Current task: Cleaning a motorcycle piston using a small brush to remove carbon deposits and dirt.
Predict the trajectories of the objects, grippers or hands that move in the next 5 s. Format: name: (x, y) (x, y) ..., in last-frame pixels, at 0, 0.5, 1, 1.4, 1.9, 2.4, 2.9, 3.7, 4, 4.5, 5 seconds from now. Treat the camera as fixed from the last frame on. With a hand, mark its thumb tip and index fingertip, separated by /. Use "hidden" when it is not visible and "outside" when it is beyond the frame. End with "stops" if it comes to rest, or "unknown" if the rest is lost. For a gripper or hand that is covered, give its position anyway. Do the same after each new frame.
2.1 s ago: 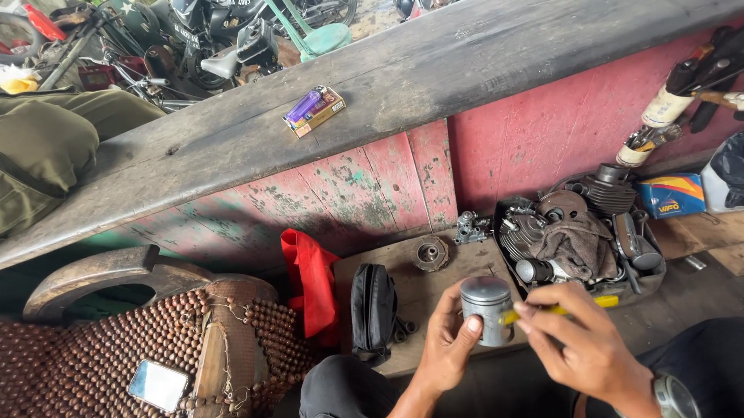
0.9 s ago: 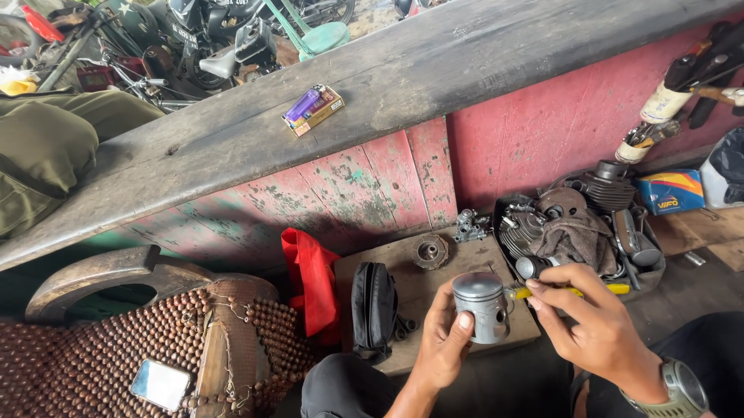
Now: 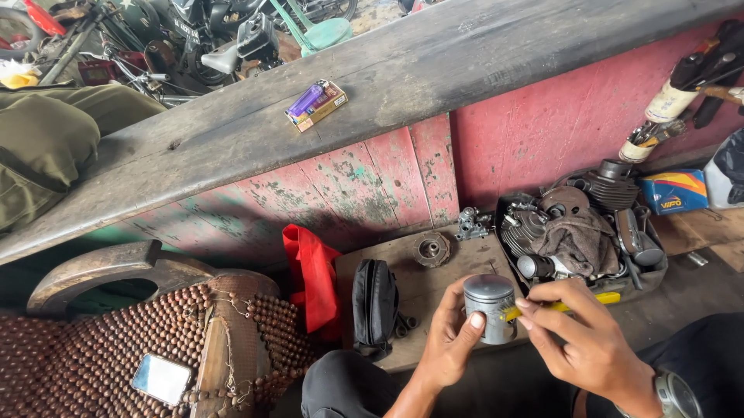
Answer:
small yellow brush: (560, 305) (573, 290) (564, 302) (567, 294) (567, 297) (567, 294) (569, 294) (566, 302) (567, 299) (571, 290) (567, 299)
right hand: (523, 317)/(526, 313) (541, 298)/(538, 291) (530, 316)/(530, 308) (535, 306)/(535, 302) (534, 310)/(539, 309) (537, 306)/(539, 303) (540, 305)/(539, 298) (532, 317)/(532, 308) (535, 314)/(532, 305) (544, 300)/(543, 298) (536, 313)/(533, 305)

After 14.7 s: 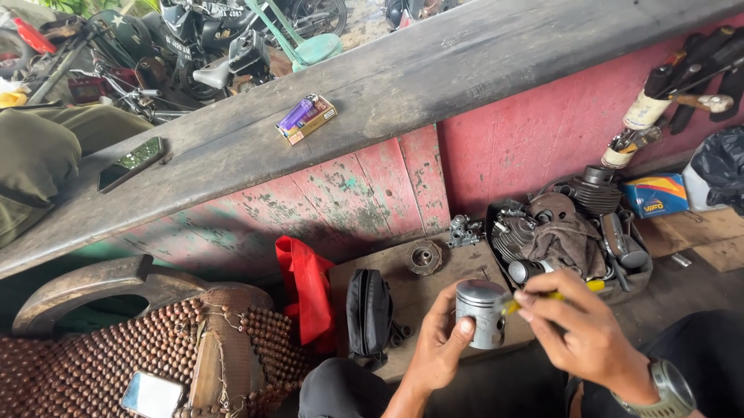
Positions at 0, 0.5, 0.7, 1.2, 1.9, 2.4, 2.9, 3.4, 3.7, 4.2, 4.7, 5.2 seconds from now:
silver metal piston: (481, 312) (485, 303) (486, 296) (457, 248) (454, 244) (453, 250) (457, 256) (454, 256) (455, 261) (456, 261) (452, 258) (450, 266)
small yellow brush: (552, 296) (568, 283) (571, 283) (558, 230) (522, 220) (519, 226) (517, 234) (529, 218) (526, 223) (511, 247) (515, 232) (508, 246)
left hand: (470, 323)/(476, 284) (472, 311)/(479, 272) (472, 306)/(476, 262) (440, 260)/(437, 242) (438, 247)/(445, 244) (437, 254)/(446, 246) (446, 263)/(445, 258) (441, 261)/(438, 234) (444, 261)/(446, 230) (440, 261)/(447, 228) (428, 257)/(443, 228) (431, 258)/(448, 233)
right hand: (524, 313)/(523, 306) (541, 300)/(538, 291) (537, 304)/(531, 296) (517, 253)/(506, 244) (497, 237)/(492, 230) (493, 245)/(496, 243) (490, 258)/(497, 258) (504, 236)/(504, 238) (494, 247)/(500, 249) (487, 274)/(475, 272) (493, 251)/(489, 252) (487, 272)/(474, 269)

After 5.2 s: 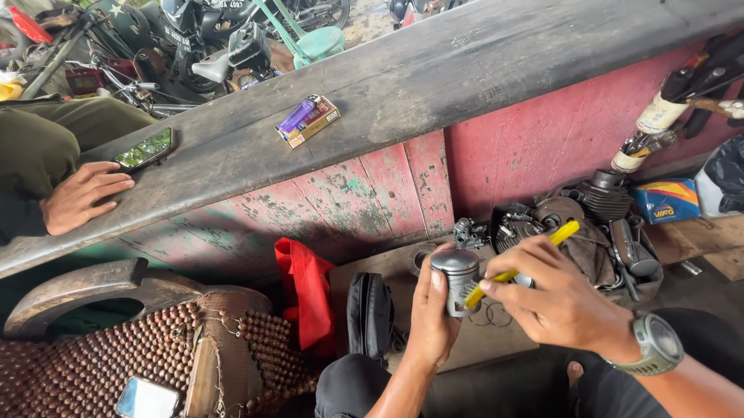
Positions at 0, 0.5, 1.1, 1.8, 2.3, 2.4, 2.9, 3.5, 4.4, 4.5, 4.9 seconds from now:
small yellow brush: (521, 265) (535, 240) (527, 252) (526, 258) (531, 247) (520, 267) (519, 269) (523, 261) (540, 242) (532, 253) (521, 269)
right hand: (497, 291)/(484, 288) (511, 256)/(503, 258) (502, 277)/(495, 274) (501, 281)/(495, 283) (507, 268)/(498, 268) (496, 293)/(486, 291) (495, 297)/(481, 292) (495, 286)/(487, 283) (510, 261)/(501, 258) (498, 278)/(498, 277) (495, 295)/(483, 291)

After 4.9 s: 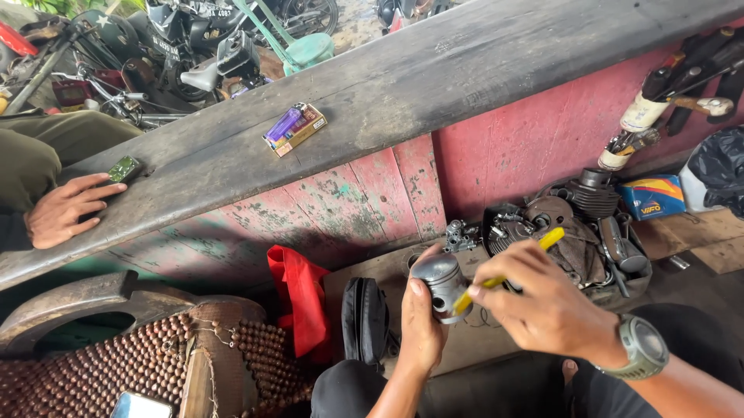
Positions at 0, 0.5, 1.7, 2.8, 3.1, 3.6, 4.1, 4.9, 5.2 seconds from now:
silver metal piston: (442, 288) (441, 288) (438, 291) (435, 288) (434, 275) (439, 272) (444, 276) (440, 281) (440, 282)
small yellow brush: (508, 272) (511, 264) (518, 255) (514, 251) (508, 242) (505, 254) (516, 251) stops
left hand: (414, 283)/(442, 248) (411, 284)/(442, 248) (406, 286)/(437, 248) (400, 279)/(436, 245) (401, 270)/(431, 242) (408, 265)/(439, 242) (408, 266)/(447, 244) (405, 270)/(444, 244) (403, 271)/(442, 245)
right hand: (483, 299)/(472, 295) (488, 291)/(476, 289) (495, 277)/(482, 275) (492, 272)/(481, 269) (488, 262)/(479, 262) (482, 282)/(473, 276) (490, 276)/(487, 274) (492, 278)/(489, 275) (496, 272)/(487, 270)

